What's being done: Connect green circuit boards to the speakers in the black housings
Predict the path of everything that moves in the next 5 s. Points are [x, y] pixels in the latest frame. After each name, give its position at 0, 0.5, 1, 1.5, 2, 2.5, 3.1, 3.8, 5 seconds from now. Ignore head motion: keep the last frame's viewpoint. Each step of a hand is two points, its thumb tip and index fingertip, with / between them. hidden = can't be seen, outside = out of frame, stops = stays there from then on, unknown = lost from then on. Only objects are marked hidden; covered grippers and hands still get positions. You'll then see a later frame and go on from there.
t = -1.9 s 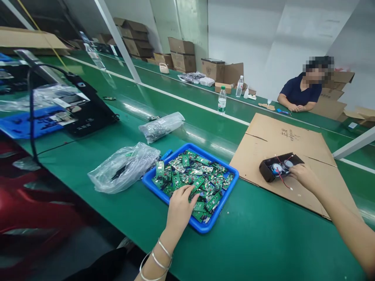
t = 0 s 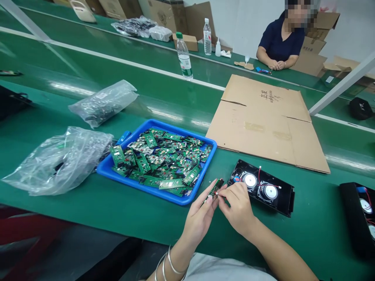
green circuit board: [216, 189] [214, 187] [228, 205] [248, 189] [247, 184] [246, 186] [247, 184] [246, 182] [251, 185]
left hand: [212, 195]/[218, 181] [208, 194]/[214, 180] [233, 207]/[229, 196] [256, 194]/[247, 185] [254, 189]/[247, 181] [249, 190]/[252, 182] [251, 187]/[252, 182] [252, 186]/[247, 179] [253, 187]/[253, 182]
right hand: [220, 194]/[217, 199] [221, 193]/[214, 197] [280, 183]/[276, 188] [271, 181]/[266, 177] [257, 185]/[253, 188] [257, 186]/[256, 193] [256, 184]/[253, 189] [265, 177]/[264, 172] [259, 187]/[256, 191]

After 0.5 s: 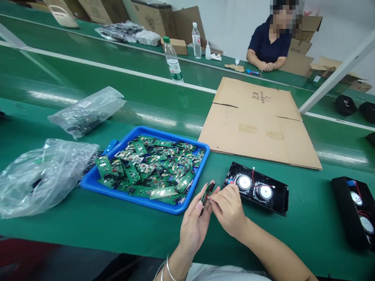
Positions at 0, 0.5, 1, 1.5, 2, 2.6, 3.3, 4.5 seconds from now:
green circuit board: [207, 193] [222, 210] [242, 192] [240, 187] [240, 189] [241, 187] [240, 185] [246, 187]
left hand: [201, 201]/[207, 186] [227, 212]/[224, 200] [250, 197]/[241, 188] [248, 191]/[241, 183] [244, 193]/[246, 185] [245, 190]/[246, 184] [246, 188]/[241, 181] [247, 189]/[247, 184]
right hand: [214, 199]/[208, 203] [273, 183]/[270, 188] [265, 182]/[260, 178] [251, 187]/[247, 190] [251, 188]/[251, 195] [250, 186]/[247, 192] [259, 178]/[258, 173] [253, 188]/[251, 193]

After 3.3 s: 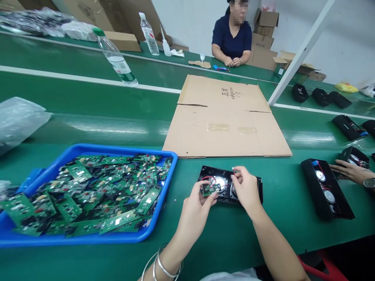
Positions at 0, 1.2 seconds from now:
right hand: [233, 176]/[231, 171] [226, 189]/[225, 195]

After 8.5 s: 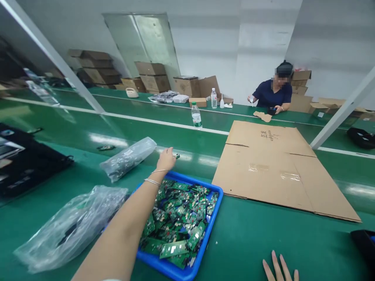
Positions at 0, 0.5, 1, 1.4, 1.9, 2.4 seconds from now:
green circuit board: [175, 155] [178, 157] [212, 193] [247, 273] outside outside
left hand: [182, 155]/[179, 149] [182, 158]/[180, 156] [215, 188]/[208, 191] [250, 267]/[240, 273] outside outside

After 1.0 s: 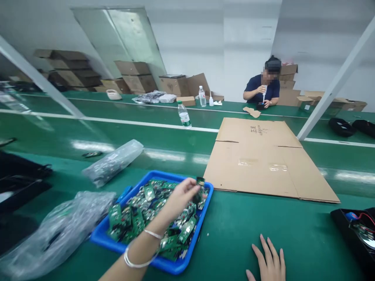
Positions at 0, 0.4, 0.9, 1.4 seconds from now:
green circuit board: [199, 187] [234, 257] [240, 273] outside
left hand: [201, 182]/[196, 186] [236, 251]/[228, 258] outside/[233, 275] outside/[247, 275]
right hand: [249, 262]/[250, 245] [242, 272]/[241, 255] outside/[245, 280] outside

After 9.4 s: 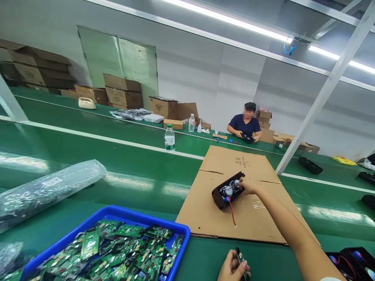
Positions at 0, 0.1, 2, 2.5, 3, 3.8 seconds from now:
black speaker housing: [229, 190] [229, 190] outside stops
green circuit board: [241, 262] [243, 266] outside outside outside outside
left hand: [245, 261]/[240, 263] [246, 261]/[242, 262] outside outside outside outside
right hand: [238, 189]/[238, 186] [237, 193]/[237, 189] outside outside outside outside

